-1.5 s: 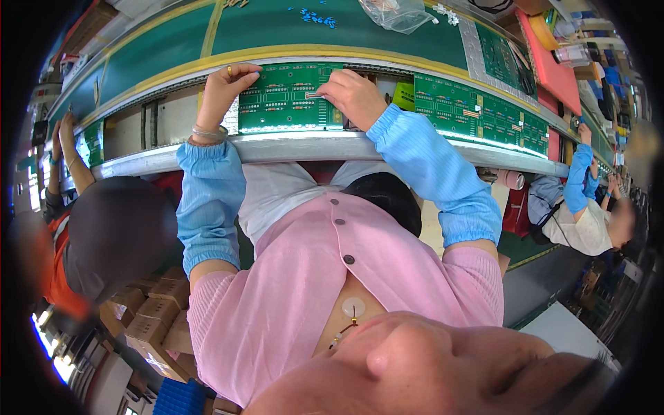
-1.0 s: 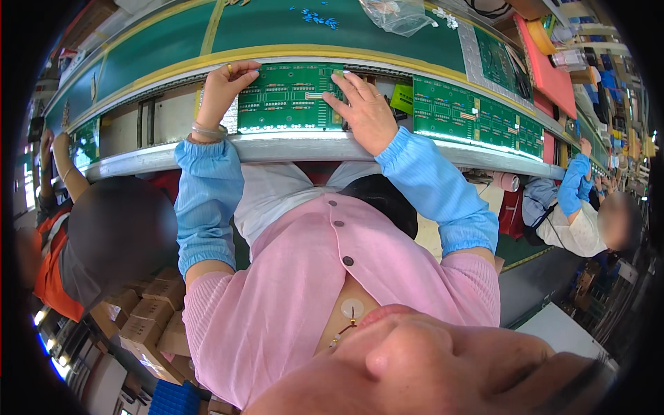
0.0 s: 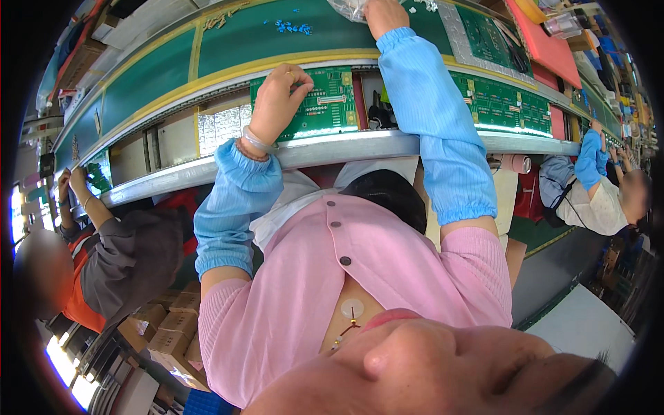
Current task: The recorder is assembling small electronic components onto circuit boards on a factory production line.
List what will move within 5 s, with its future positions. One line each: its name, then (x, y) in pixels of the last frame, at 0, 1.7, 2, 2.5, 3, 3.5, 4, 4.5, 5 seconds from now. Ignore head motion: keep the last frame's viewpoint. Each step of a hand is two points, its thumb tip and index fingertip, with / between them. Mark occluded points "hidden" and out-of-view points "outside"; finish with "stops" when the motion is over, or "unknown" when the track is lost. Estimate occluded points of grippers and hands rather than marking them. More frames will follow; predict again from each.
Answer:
clear plastic bag: (351, 8) (371, 14) (371, 14) (356, 17) (369, 12) stops
thin pin header strip: hidden hidden hidden hidden (378, 26) (331, 95) stops
left hand: (309, 86)/(306, 81) (276, 26)/(275, 22) (277, 62)/(278, 57) (292, 88)/(291, 85) (293, 88)/(290, 86) (283, 36)/(281, 32) (270, 39)/(271, 32) (265, 93)/(265, 87) (265, 95)/(264, 91)
right hand: (365, 11)/(368, 11) (356, 104)/(343, 97) (386, 41)/(379, 34) (370, 18)/(375, 18) (391, 30)/(387, 24) (348, 92)/(343, 85) (358, 105)/(342, 95) (368, 91)/(348, 79) (363, 98)/(347, 88)

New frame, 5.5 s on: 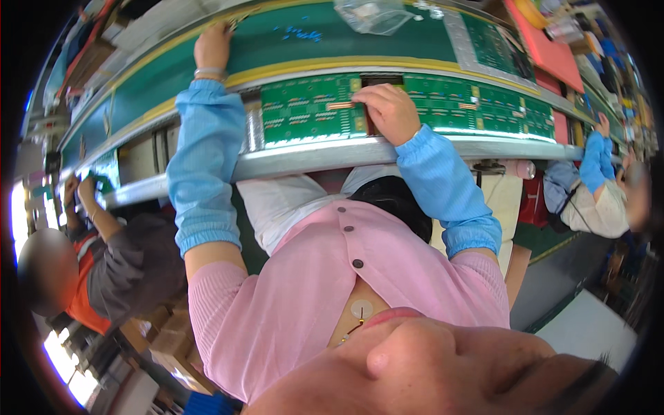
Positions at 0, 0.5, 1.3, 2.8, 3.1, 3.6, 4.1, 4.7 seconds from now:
green circuit board: (312, 109) (312, 109) (312, 109) (312, 113) (314, 111) (361, 111) (350, 106) (350, 106)
green circuit board: (103, 173) (103, 173) (103, 173) (103, 173) (103, 173) (103, 173) (162, 147) (221, 128)
clear plastic bag: (372, 16) (372, 16) (372, 16) (372, 16) (372, 16) (372, 16) (372, 16) (318, 15)
small white connector: hidden hidden (397, 44) (360, 95) (375, 94) (401, 94) (401, 94) hidden
left hand: (232, 32)/(228, 30) (252, 54)/(252, 47) (347, 99)/(343, 93) (271, 129)/(264, 125) (290, 119)/(279, 129) (311, 104)/(300, 113) (184, 136)/(173, 130) (234, 149)/(221, 131)
right hand: (372, 104)/(359, 97) (414, 18)/(419, 15) (398, 45)/(398, 38) (362, 95)/(358, 91) (318, 144)/(299, 136) (320, 156)/(303, 141) (321, 143)/(314, 131) (330, 25)/(334, 24)

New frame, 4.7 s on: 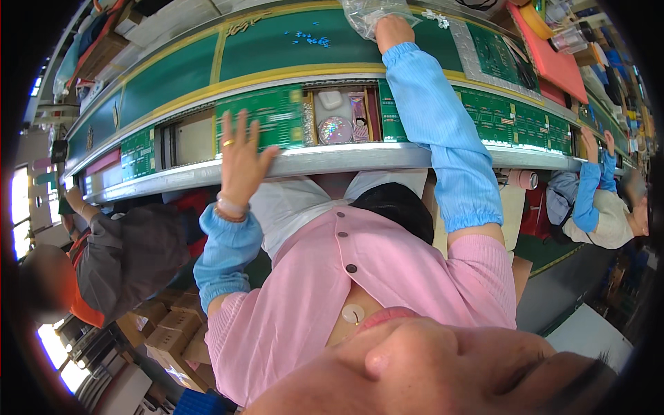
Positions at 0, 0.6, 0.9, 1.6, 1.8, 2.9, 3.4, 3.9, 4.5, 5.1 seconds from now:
green circuit board: (259, 120) (315, 115) stops
clear plastic bag: (373, 16) (380, 29) (380, 29) (380, 29) (369, 29) (353, 27) (331, 30) (356, 31) (376, 30) (376, 30)
thin pin header strip: hidden (350, 98) (326, 112) (341, 112) (341, 112) (341, 112) (341, 112) (341, 112) (341, 112) hidden
thin pin header strip: hidden hidden hidden hidden hidden hidden hidden hidden (378, 63) (345, 111)
left hand: (273, 146)/(258, 124) (295, 42)/(293, 40) (276, 71)/(278, 64) (264, 99)/(267, 94) (274, 99)/(275, 93) (330, 97)/(329, 93) (328, 97)/(327, 93) (331, 98)/(330, 94) (300, 37)/(297, 33) (301, 41)/(296, 38)
right hand: (379, 29)/(381, 28) (367, 101)/(362, 96) (346, 117)/(338, 112) (384, 80)/(371, 67) (382, 35)/(383, 30) (355, 23)/(359, 23) (337, 20)/(344, 22) (373, 30)/(378, 32) (390, 62)/(391, 58) (359, 110)/(363, 106)

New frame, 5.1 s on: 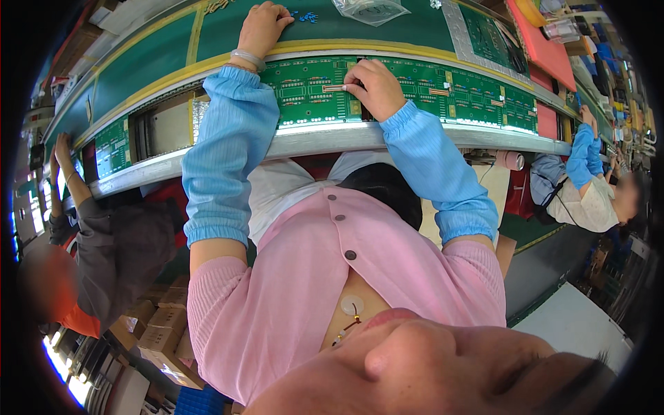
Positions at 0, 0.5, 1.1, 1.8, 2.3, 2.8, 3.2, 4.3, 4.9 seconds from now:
clear plastic bag: (369, 10) (369, 10) outside (372, 10) outside outside (392, 3) outside (396, 14)
thin pin header strip: hidden hidden hidden hidden hidden hidden hidden (368, 27) (344, 77)
left hand: (290, 19)/(285, 16) (280, 13)/(280, 7) (281, 80)/(279, 76) (292, 76)/(291, 74) (286, 77)/(287, 75) (283, 80)/(282, 78) (292, 78)/(292, 74) (344, 30)/(361, 8) (285, 21)/(281, 17)
right hand: (348, 88)/(352, 84) (361, 98)/(348, 86) outside/(341, 1) (367, 3)/(367, 7) (373, 14)/(365, 1) (365, 16)/(363, 8) (385, 16)/(381, 15) (374, 33)/(373, 28) (354, 82)/(353, 77)

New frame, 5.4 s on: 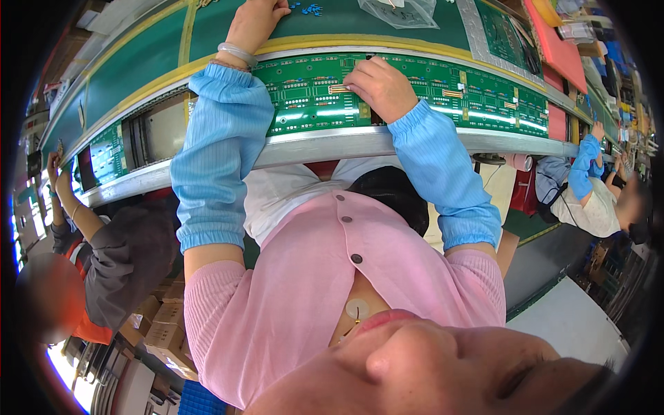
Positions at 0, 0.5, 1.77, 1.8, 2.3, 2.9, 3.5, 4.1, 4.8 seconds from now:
clear plastic bag: (398, 11) (398, 11) (421, 15) (421, 15) outside outside outside (378, 1) (386, 1)
left hand: (286, 12)/(281, 10) (286, 17)/(285, 11) (267, 84)/(264, 73) (271, 78)/(268, 64) (341, 21)/(343, 2) outside outside (351, 23)/(354, 18) (360, 15)/(357, 12)
right hand: (352, 90)/(351, 83) (358, 88)/(348, 80) (438, 23)/(440, 17) (436, 22)/(438, 17) (433, 7)/(434, 0) outside outside (395, 1)/(383, 9) (387, 1)/(376, 2)

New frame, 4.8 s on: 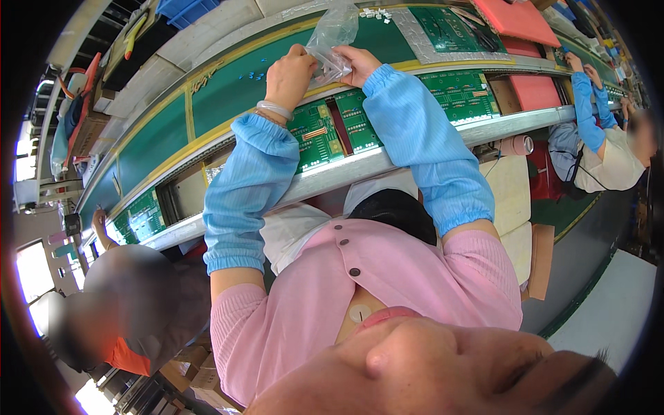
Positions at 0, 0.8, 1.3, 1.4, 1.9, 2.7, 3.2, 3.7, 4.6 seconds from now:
clear plastic bag: (332, 47) (332, 46) (419, 77) (463, 108) (505, 318) (485, 304) hidden hidden hidden
thin pin header strip: hidden hidden (283, 87) (282, 91) (387, 101) (394, 126) (407, 150) (349, 153) (315, 188)
left hand: (315, 67)/(313, 65) (309, 66)/(306, 65) (259, 100)/(261, 100) (262, 101)/(264, 103) (379, 99)/(377, 104) (386, 123)/(385, 125) (395, 155)/(397, 152) (331, 153)/(333, 155) (307, 194)/(299, 173)
right hand: (334, 46)/(327, 50) (335, 47)/(331, 52) (456, 82)/(448, 88) (506, 127)/(497, 128) (503, 323)/(500, 324) (476, 325)/(474, 322) (505, 179)/(503, 173) (360, 158)/(364, 153) (339, 181)/(345, 177)

